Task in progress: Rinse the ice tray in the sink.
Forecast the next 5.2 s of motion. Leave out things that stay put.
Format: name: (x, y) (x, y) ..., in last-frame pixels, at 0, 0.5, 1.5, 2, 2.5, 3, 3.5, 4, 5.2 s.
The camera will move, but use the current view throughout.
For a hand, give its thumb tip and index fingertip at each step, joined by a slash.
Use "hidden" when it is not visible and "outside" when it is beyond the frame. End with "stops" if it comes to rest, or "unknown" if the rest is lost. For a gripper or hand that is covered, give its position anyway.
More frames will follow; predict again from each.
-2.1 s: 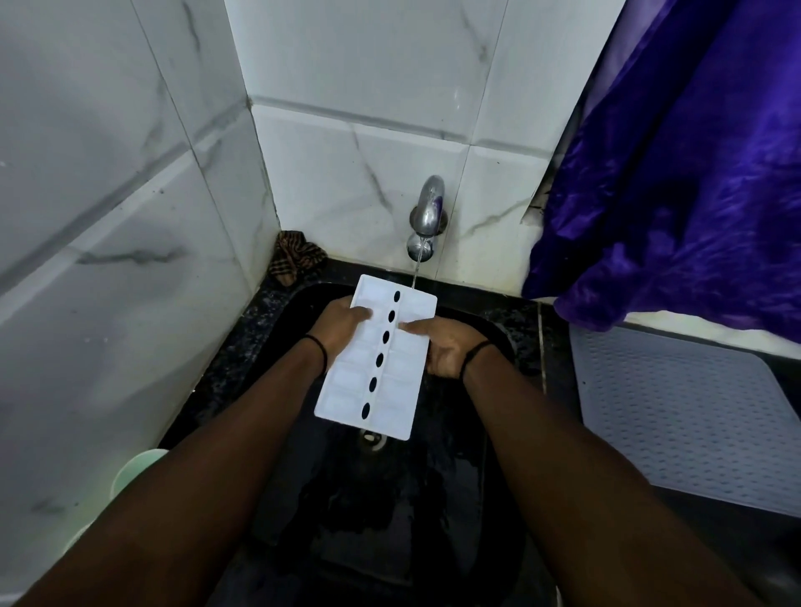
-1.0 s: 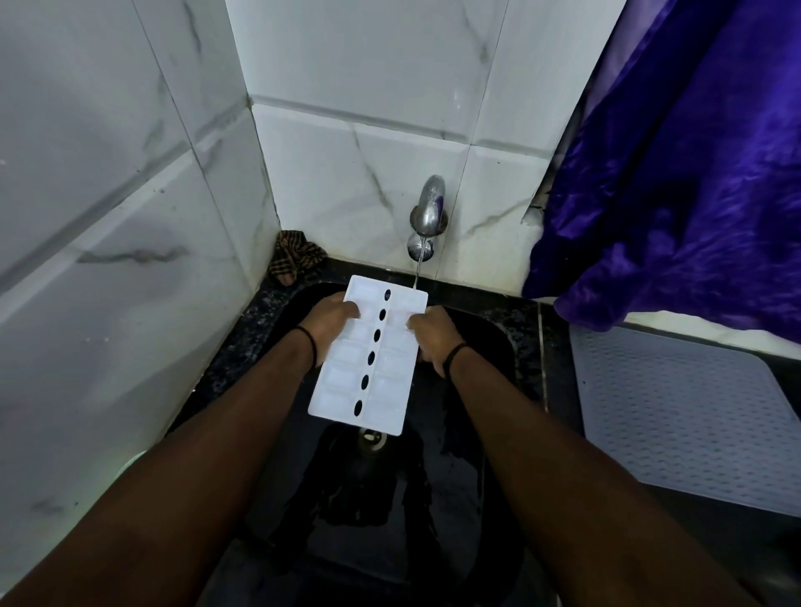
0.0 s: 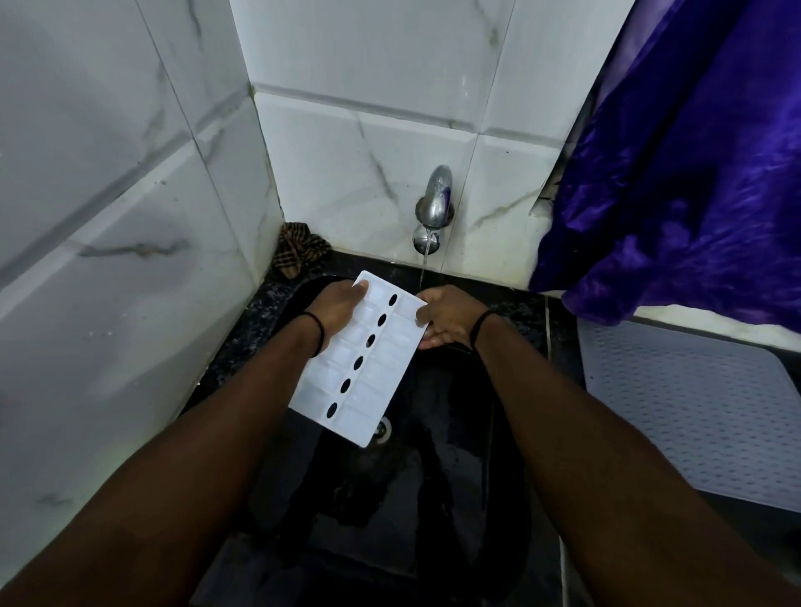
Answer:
white ice cube tray: (360, 357) (363, 347) (382, 349) (378, 316) (403, 321) (381, 344) (373, 330) (375, 333) (343, 297)
left hand: (364, 281)/(370, 299) (361, 276)/(368, 281) (368, 277)/(374, 288) (343, 252)/(357, 264) (349, 303)/(353, 289) (325, 329)/(333, 344) (321, 294)/(331, 313) (323, 292)/(326, 312) (278, 266)/(284, 281)
right hand: (419, 324)/(405, 314) (406, 284)/(418, 303) (416, 300)/(403, 308) (402, 325)/(396, 333) (446, 333)/(452, 345) (431, 325)/(422, 336) (431, 327)/(426, 338) (441, 357)/(420, 344) (407, 308)/(402, 299)

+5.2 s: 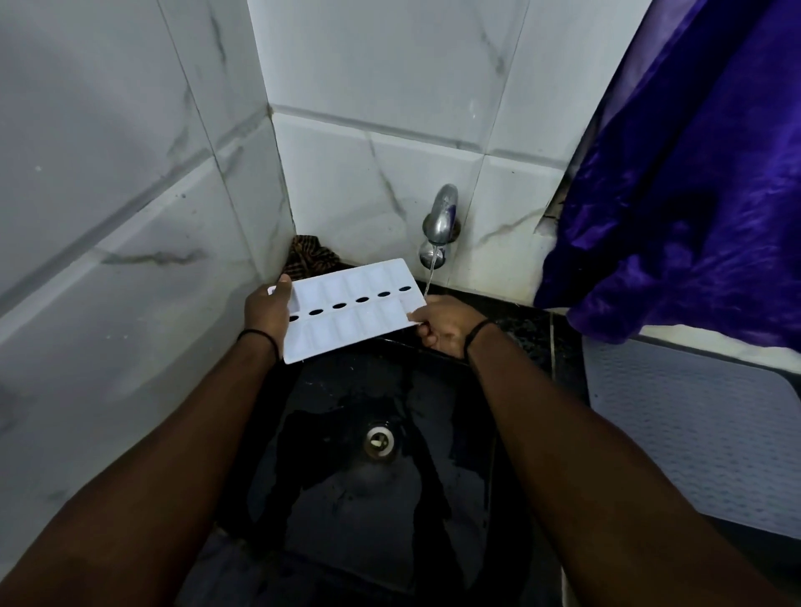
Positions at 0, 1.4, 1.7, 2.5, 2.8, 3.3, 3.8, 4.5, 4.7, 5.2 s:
white ice cube tray: (349, 308) (364, 307) (353, 304) (353, 304) (350, 313) (346, 311) (361, 305) (360, 304) (361, 307) (373, 308)
left hand: (287, 277)/(293, 291) (303, 272)/(304, 299) (288, 275)/(296, 295) (293, 299)/(301, 293) (293, 313)/(302, 300) (287, 309)/(290, 297) (304, 309)/(306, 298) (294, 308)/(290, 302) (296, 310)/(290, 303) (307, 317)/(305, 304)
right hand: (411, 320)/(407, 311) (420, 305)/(423, 311) (414, 314)/(414, 301) (413, 307)/(413, 303) (406, 301)/(412, 313) (420, 315)/(405, 312) (413, 297)/(421, 285) (418, 292)/(426, 291) (407, 312)/(412, 300) (398, 303)/(405, 295)

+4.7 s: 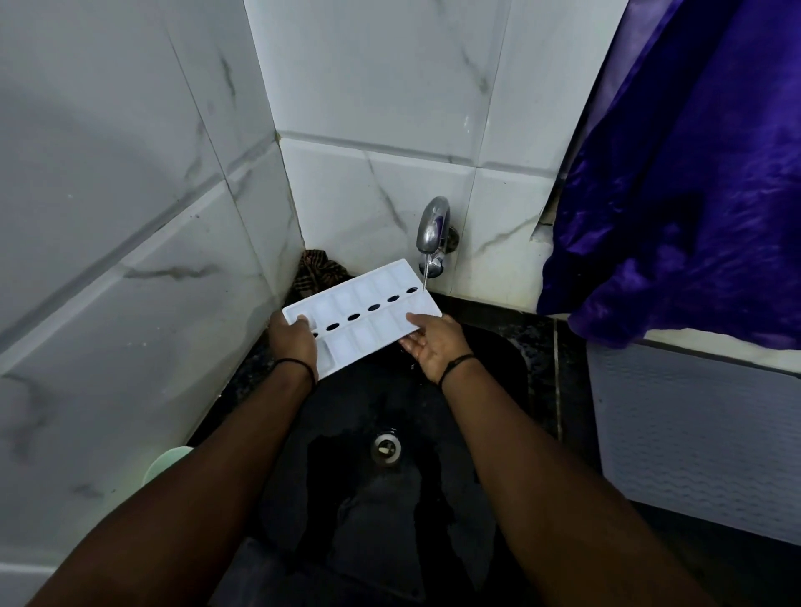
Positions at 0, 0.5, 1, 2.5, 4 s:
white ice cube tray: (362, 315) (373, 316) (377, 315) (372, 324) (386, 339)
left hand: (301, 319)/(296, 313) (311, 325)/(309, 313) (312, 315)/(312, 305) (315, 320)/(319, 310) (367, 308)/(374, 316)
right hand: (405, 319)/(410, 307) (396, 311)/(403, 303) (404, 316)/(407, 308) (410, 330)/(430, 324) (400, 320)/(412, 310)

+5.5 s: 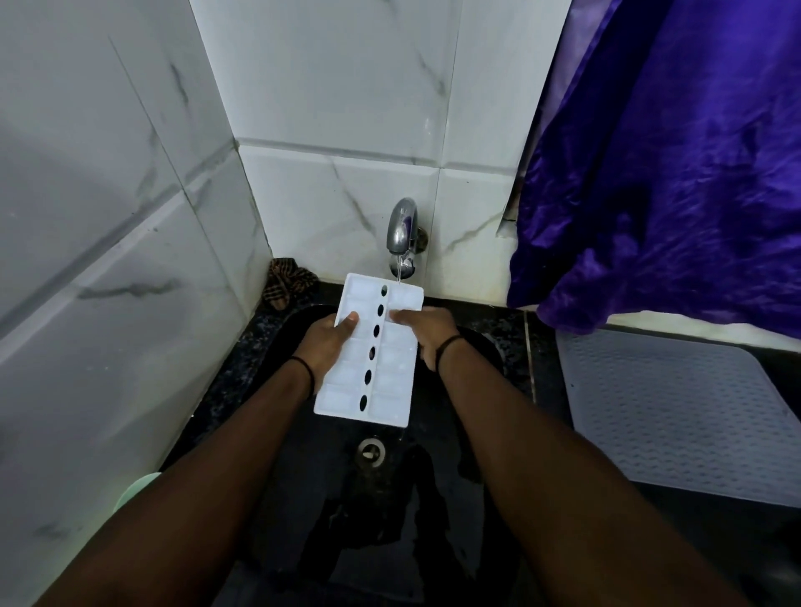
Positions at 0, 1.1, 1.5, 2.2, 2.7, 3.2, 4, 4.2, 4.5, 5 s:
white ice cube tray: (372, 349) (362, 348) (363, 331) (369, 335) (373, 342) (368, 334) (373, 340) (373, 337) (371, 341) (376, 345)
left hand: (357, 314)/(365, 323) (341, 317)/(347, 326) (337, 304)/(344, 312) (339, 307)/(343, 316) (347, 321)/(354, 328) (341, 306)/(347, 312) (344, 314)/(348, 322) (346, 308)/(350, 318) (350, 310)/(353, 318) (348, 325)/(353, 330)
right hand: (388, 321)/(391, 317) (368, 339)/(365, 333) (385, 323)/(381, 321) (379, 327)/(381, 332) (397, 322)/(403, 334) (370, 323)/(376, 323) (380, 330)/(385, 329) (401, 331)/(397, 334) (383, 341)/(380, 335) (399, 329)/(393, 332)

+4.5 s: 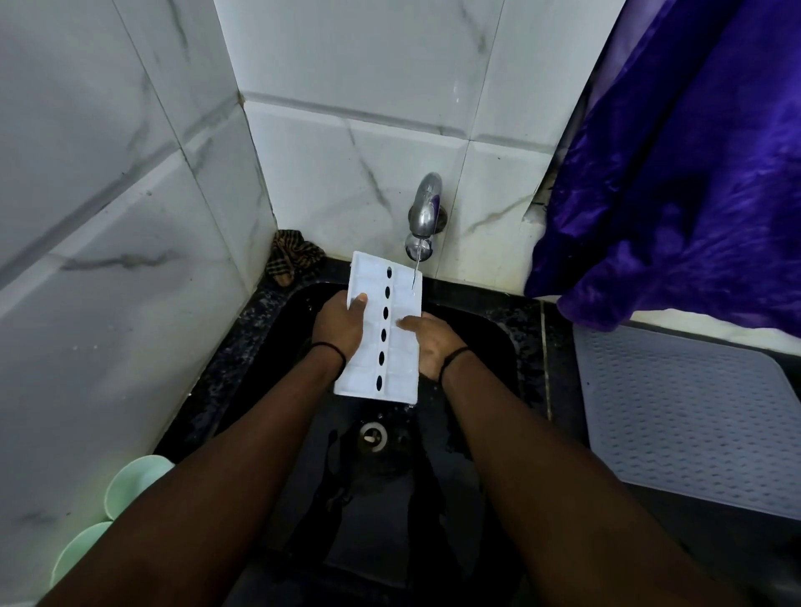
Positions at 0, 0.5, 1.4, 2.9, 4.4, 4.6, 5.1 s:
white ice cube tray: (382, 328) (387, 332) (387, 328) (390, 337) (385, 324) (387, 312) (385, 316)
right hand: (395, 328)/(391, 321) (412, 316)/(406, 319) (417, 327)/(406, 320) (400, 334)/(397, 324) (404, 333)/(406, 332) (405, 324)/(406, 313) (392, 325)/(399, 317)

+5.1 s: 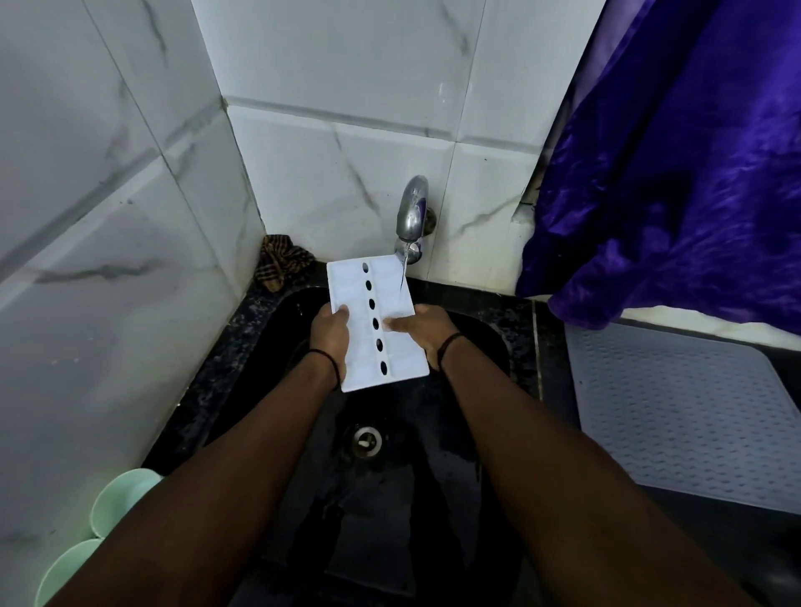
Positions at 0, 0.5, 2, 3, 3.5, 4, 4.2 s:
left hand: (344, 307)/(349, 300) (344, 312)/(351, 308) (348, 317)/(355, 313) (344, 328)/(351, 317) (337, 315)/(344, 305) (335, 302)/(343, 297) (335, 302)/(342, 296)
right hand: (382, 329)/(389, 321) (406, 342)/(393, 342) (412, 334)/(412, 343) (383, 340)/(388, 335) (386, 329)/(390, 328) (403, 321)/(399, 318) (398, 315)/(397, 319)

